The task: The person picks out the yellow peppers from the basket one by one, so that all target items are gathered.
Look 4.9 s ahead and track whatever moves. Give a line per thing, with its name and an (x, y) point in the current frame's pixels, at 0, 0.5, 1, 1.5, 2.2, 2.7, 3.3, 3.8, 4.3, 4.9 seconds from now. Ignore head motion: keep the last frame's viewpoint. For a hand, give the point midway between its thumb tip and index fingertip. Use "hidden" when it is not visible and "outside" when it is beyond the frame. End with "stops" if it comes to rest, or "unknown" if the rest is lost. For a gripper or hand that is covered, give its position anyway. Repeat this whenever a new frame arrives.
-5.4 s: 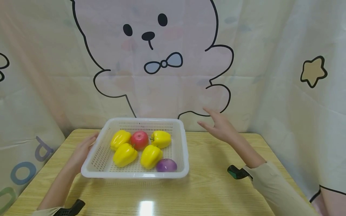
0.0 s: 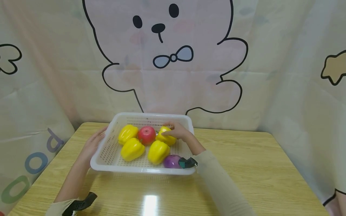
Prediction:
yellow bell pepper: (167, 136) (166, 137) (165, 139) (164, 140) (166, 137) (166, 134) (166, 130) (167, 129) (172, 127) (177, 127)
right hand: (164, 131) (163, 132) (164, 133) (164, 133) (165, 131) (166, 126) (167, 123) (169, 121) (175, 120) (180, 119)

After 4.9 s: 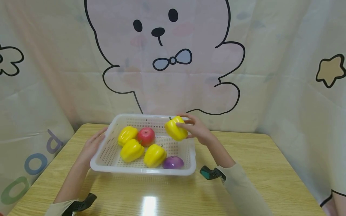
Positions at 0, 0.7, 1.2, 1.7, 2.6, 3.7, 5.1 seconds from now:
yellow bell pepper: (176, 128) (182, 129) (187, 131) (192, 134) (199, 134) (203, 134) (207, 138)
right hand: (179, 120) (187, 121) (194, 123) (200, 126) (207, 126) (212, 125) (216, 131)

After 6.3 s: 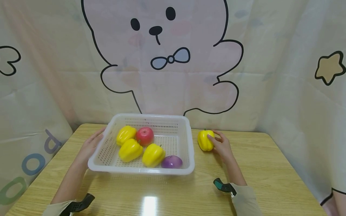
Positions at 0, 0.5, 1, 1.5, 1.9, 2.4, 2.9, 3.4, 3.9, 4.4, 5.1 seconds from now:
right hand: (213, 134) (213, 134) (213, 133) (214, 133) (215, 133) (217, 131) (218, 130) (218, 126) (217, 124) (215, 122) (209, 124)

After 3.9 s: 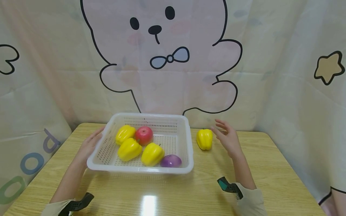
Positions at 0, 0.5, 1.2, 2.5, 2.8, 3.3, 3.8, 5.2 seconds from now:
right hand: (216, 123) (214, 122) (208, 123) (191, 129) (186, 130) (179, 131) (174, 131) (161, 137)

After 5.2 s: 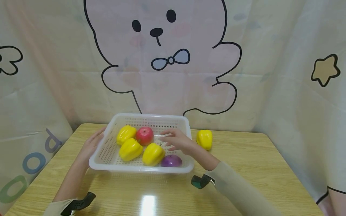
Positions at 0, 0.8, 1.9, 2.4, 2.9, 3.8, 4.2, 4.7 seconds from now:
right hand: (162, 137) (156, 141) (151, 144) (151, 149) (151, 150) (151, 142) stops

